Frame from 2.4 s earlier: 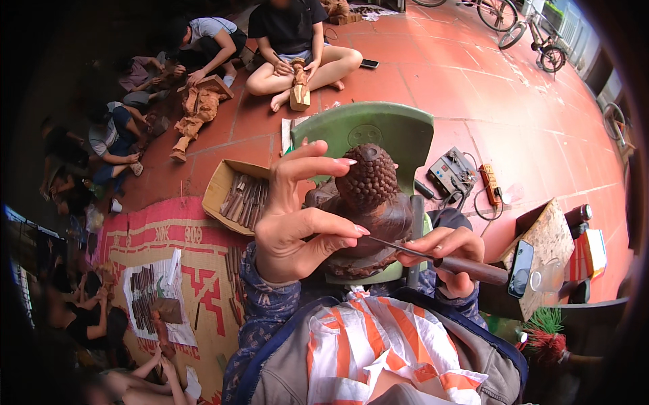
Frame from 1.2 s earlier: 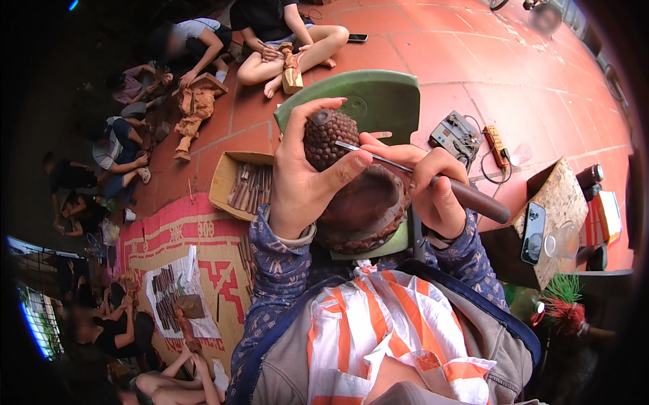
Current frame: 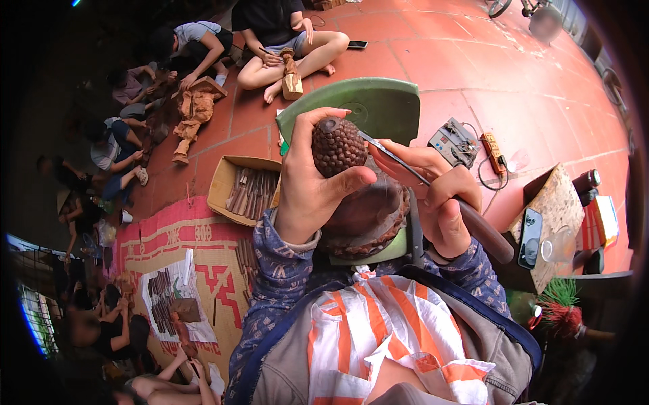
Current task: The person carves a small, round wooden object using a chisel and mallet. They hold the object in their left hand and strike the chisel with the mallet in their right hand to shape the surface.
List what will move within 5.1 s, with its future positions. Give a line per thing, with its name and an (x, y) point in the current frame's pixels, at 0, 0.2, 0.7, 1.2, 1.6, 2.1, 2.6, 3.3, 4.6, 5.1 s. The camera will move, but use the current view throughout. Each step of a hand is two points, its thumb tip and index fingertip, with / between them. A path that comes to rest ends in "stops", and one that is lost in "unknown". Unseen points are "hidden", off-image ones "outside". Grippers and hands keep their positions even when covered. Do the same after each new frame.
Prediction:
wooden-handled chisel: (444, 196) (435, 195) (434, 185) (436, 187) (445, 203) (416, 224) (410, 236) (430, 215) (425, 197) (433, 204)
left hand: (379, 178)/(335, 112) (383, 180)/(342, 113) (384, 166)/(343, 114) (385, 167)/(342, 114) (384, 178)/(337, 113) (386, 185)/(343, 112) (382, 185)/(342, 111) (379, 197)/(343, 112) (384, 169)/(338, 112) (387, 186)/(338, 111)
right hand: (450, 204)/(422, 206) (435, 206)/(415, 207) (437, 186)/(420, 199) (435, 193)/(419, 201) (444, 236)/(422, 218) (392, 239)/(394, 228) (373, 244)/(387, 232) (438, 251)/(409, 209) (406, 218)/(399, 209) (442, 221)/(414, 215)

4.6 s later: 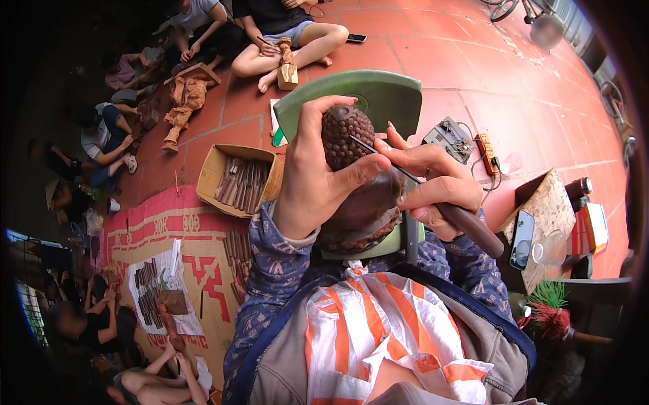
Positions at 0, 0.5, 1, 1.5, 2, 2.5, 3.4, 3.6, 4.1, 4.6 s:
dark wooden Buddha statue: (359, 188) (358, 193) (352, 197) (352, 198) (355, 194) (353, 193) (354, 199) (355, 198) (357, 198) (351, 199)
wooden-handled chisel: (431, 194) (440, 201) (411, 232) (406, 235) (396, 236) (392, 239) (402, 238) (403, 238) (406, 240) (381, 250)
left hand: (392, 163)/(344, 102) (394, 181)/(345, 101) (384, 196)/(351, 99) (379, 199)/(352, 98) (383, 191)/(351, 100) (386, 186)/(348, 99) (387, 200)/(350, 102) (386, 198)/(349, 101) (387, 191)/(348, 103) (382, 183)/(347, 101)
right hand: (411, 215)/(404, 205) (450, 219)/(419, 211) (398, 258)/(388, 243) (385, 272)/(383, 229) (363, 251)/(373, 227) (363, 249)/(380, 231) (372, 252)/(387, 232) (372, 251)/(390, 233) (373, 253)/(393, 234) (366, 247)/(382, 233)

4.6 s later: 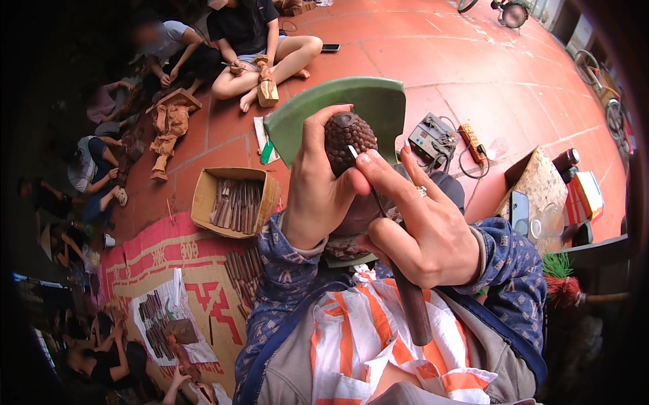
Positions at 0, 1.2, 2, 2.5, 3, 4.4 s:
dark wooden Buddha statue: (357, 200) (350, 181) stops
wooden-handled chisel: (393, 245) (465, 276) (441, 263) (429, 222) (440, 204) (466, 188)
dark bar-shaped mallet: hidden (410, 184) (407, 199) (416, 181) (497, 195) (564, 226)
left hand: (389, 179)/(342, 106) (454, 290)/(464, 251) (449, 285)/(458, 230) (453, 245)/(473, 231) (476, 253)/(472, 218) (513, 235)/(504, 188)
right hand: (378, 244)/(392, 229) (416, 269)/(410, 250) (412, 228)/(423, 208) (413, 224)/(422, 203) (455, 208)/(465, 204) (522, 228)/(522, 190)

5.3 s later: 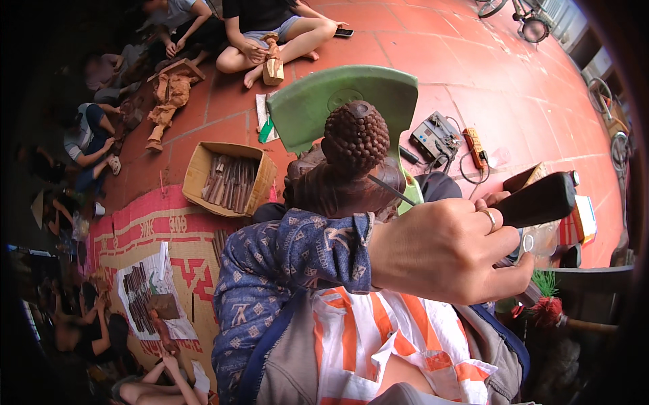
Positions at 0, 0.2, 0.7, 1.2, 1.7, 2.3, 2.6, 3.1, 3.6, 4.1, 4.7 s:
wooden-handled chisel: (456, 238) (432, 262) (438, 270) (432, 254) (466, 212) (494, 128) (492, 142) (493, 135) (492, 135) (484, 103) (467, 208)
dark bar-shaped mallet: (522, 208) (439, 190) (403, 198) (403, 231) stops
left hand: (489, 263)/(510, 258) (452, 281)/(477, 277) (433, 274)/(459, 259) (420, 264)/(435, 234) (386, 238)/(382, 216) (378, 160)/(351, 75) (385, 167)/(356, 92) (386, 164)/(361, 95) (386, 166)/(362, 98) (388, 167)/(359, 94) (366, 218)/(355, 200)
right hand: (466, 202)/(476, 199) (425, 215)/(438, 203) (398, 228)/(413, 206) (462, 296)/(443, 229) (423, 227)/(425, 213) (453, 112)/(448, 117) (447, 122)/(452, 121) (430, 119)/(437, 113) (441, 114)/(443, 119) (420, 126)/(432, 134) (412, 207)/(414, 200)

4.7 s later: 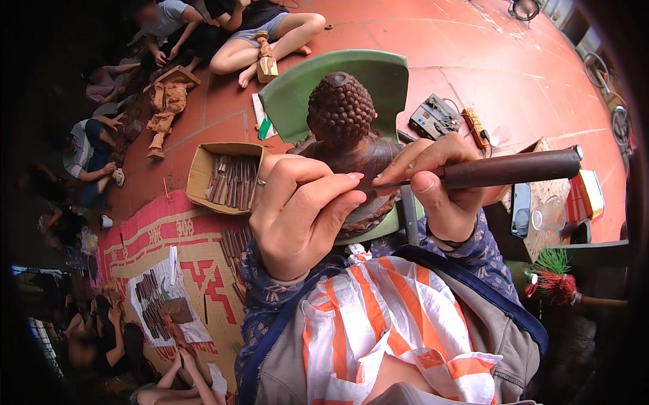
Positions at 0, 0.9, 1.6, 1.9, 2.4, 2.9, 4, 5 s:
dark wooden Buddha statue: (347, 154) (354, 164) (361, 164) (364, 169) (362, 162) stops
wooden-handled chisel: (467, 175) (449, 191) (447, 192) (406, 192) (410, 173) (423, 156) (465, 167) (458, 143)
left hand: (364, 196)/(350, 177) (366, 141)/(362, 91) (385, 129)/(356, 79) (390, 155)/(357, 60) (393, 136)/(357, 71) (393, 131)/(355, 76) (394, 159)/(349, 80) (391, 137)/(354, 77)
right hand: (408, 178)/(410, 172) (459, 234)/(441, 189) (451, 245)/(435, 194) (400, 236)/(374, 203) (388, 201)/(395, 186) (409, 189)/(412, 175) (472, 231)/(456, 195) (457, 186)/(430, 161)

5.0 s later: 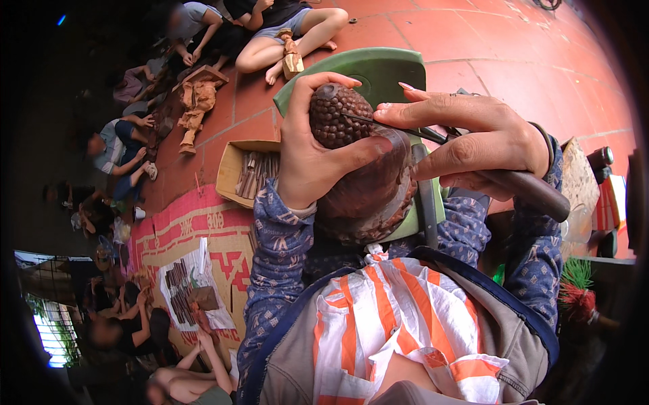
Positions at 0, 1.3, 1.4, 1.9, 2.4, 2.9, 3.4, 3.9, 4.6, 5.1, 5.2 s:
wooden-handled chisel: (456, 152) (451, 141) (449, 135) (443, 166) (407, 197) (388, 207) (398, 209) (405, 200) (407, 197) (411, 193) (415, 191)
left hand: (389, 145)/(348, 83) (391, 156)/(339, 84) (391, 158)/(339, 85) (384, 157)/(342, 84) (385, 146)/(343, 79) (371, 150)/(341, 80) (372, 166)/(341, 81) (370, 179)/(334, 85) (378, 169)/(336, 83) (382, 164)/(335, 84) (387, 160)/(336, 82)
right hand: (451, 200)/(426, 171) (455, 181)/(439, 171) (461, 170)/(442, 163) (455, 206)/(423, 186) (380, 229)/(385, 205) (353, 233)/(361, 209) (383, 245)/(371, 213) (388, 227)/(374, 211) (393, 238)/(384, 211) (398, 235)/(394, 209) (392, 229)/(397, 204)

